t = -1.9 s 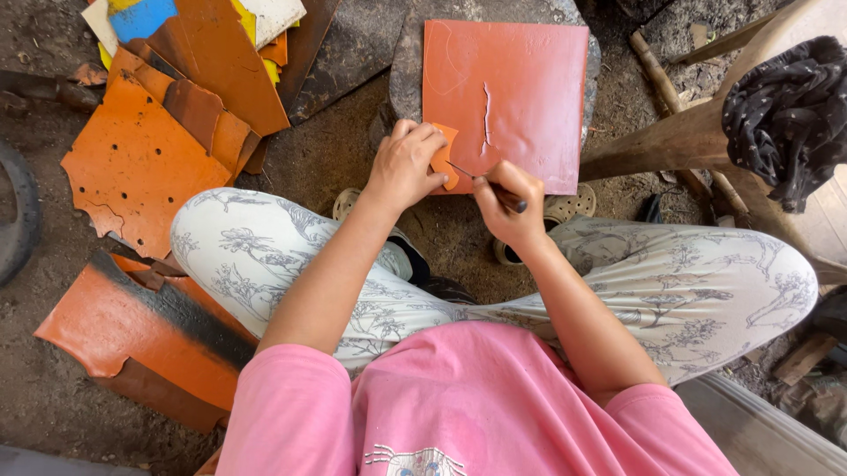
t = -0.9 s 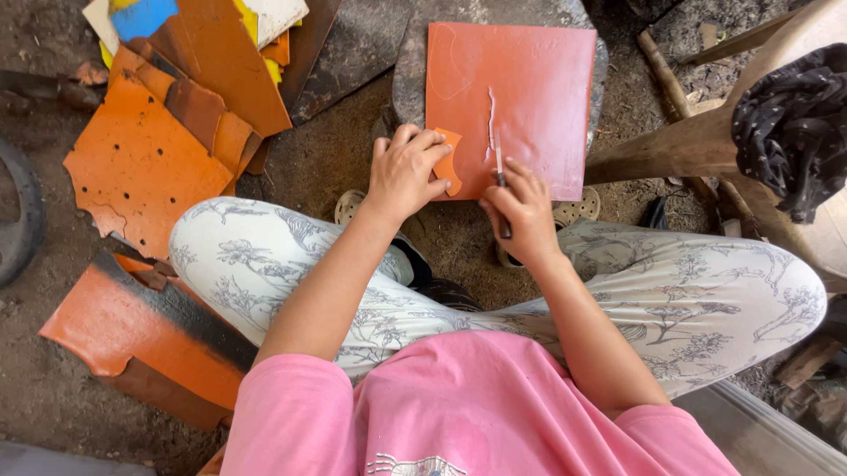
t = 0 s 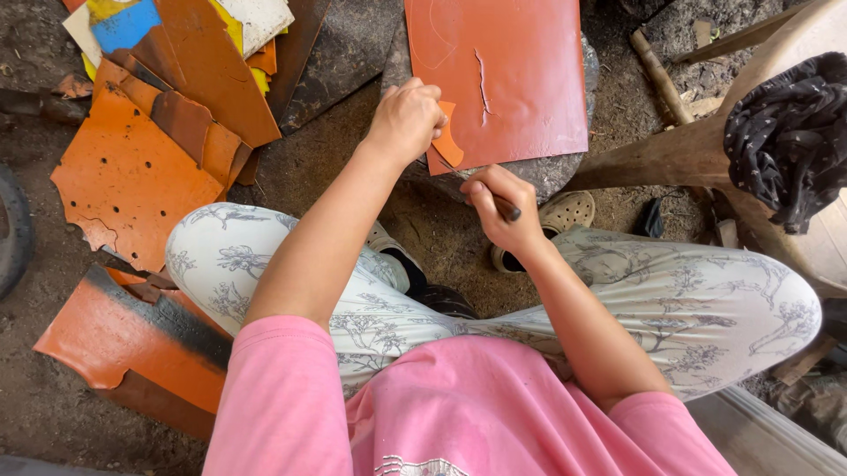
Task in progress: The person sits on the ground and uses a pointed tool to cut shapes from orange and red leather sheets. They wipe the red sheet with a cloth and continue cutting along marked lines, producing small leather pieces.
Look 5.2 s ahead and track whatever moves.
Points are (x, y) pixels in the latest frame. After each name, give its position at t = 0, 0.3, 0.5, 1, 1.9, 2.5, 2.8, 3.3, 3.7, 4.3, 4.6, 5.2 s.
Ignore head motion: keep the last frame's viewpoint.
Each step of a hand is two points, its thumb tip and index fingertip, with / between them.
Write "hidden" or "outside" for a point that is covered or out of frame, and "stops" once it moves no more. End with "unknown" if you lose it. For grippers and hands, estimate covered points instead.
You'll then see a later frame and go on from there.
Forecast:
small curved orange template: (445, 134) (445, 133) (445, 134) (444, 135) (446, 135) (448, 136) (449, 135) (451, 135) (448, 135) (448, 133) (447, 134) (439, 117)
awl with dark handle: (487, 196) (469, 170) (468, 159) (504, 175) (495, 138) (494, 132) (495, 132) (488, 135) (504, 143) (500, 178) (471, 247) (565, 76)
left hand: (431, 129)/(434, 128) (431, 130)/(435, 130) (429, 133)/(433, 134) (430, 131)/(434, 135) (446, 156)/(442, 124) (447, 155)/(443, 125) (447, 156)/(443, 127) (449, 155)/(444, 128) (446, 154)/(440, 133) (447, 154)/(441, 129) (448, 155)/(443, 128) (468, 144)/(459, 119)
right hand: (478, 183)/(471, 189) (458, 154)/(453, 161) (459, 145)/(453, 153) (492, 161)/(485, 176) (488, 122)/(479, 135) (487, 114)/(480, 131) (488, 116)/(482, 129) (481, 119)/(474, 132) (493, 131)/(484, 148) (495, 163)/(488, 175) (450, 224)/(451, 232) (554, 47)/(567, 69)

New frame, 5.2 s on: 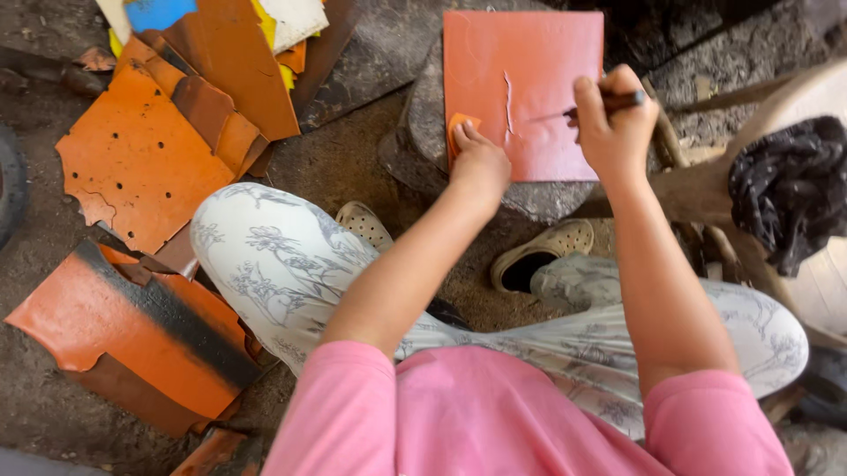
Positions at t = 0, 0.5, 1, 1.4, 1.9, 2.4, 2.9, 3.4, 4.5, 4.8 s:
small curved orange template: (459, 134) (460, 140) (464, 136) (464, 137) (462, 138) (460, 136) (458, 133) (464, 145) (483, 121) (491, 126)
awl with dark handle: (589, 108) (475, 99) (468, 82) (476, 67) (493, 72) (514, 86) (531, 102) (592, 93) (501, 129) (507, 135)
left hand: (485, 162)/(478, 138) (490, 157)/(477, 123) (487, 172)/(484, 141) (483, 177)/(483, 145) (479, 177)/(477, 152) (474, 176)/(469, 158) (464, 170)/(463, 154) (457, 130)/(454, 108) (448, 109)/(452, 90) (440, 102)/(442, 84)
right hand: (582, 81)/(591, 103) (454, 101)/(476, 104) (446, 85)/(471, 92) (456, 62)/(480, 72) (475, 60)/(499, 72) (501, 73)/(521, 86) (524, 85)/(536, 97) (571, 94)/(570, 92) (480, 149)/(500, 126) (494, 155)/(505, 140)

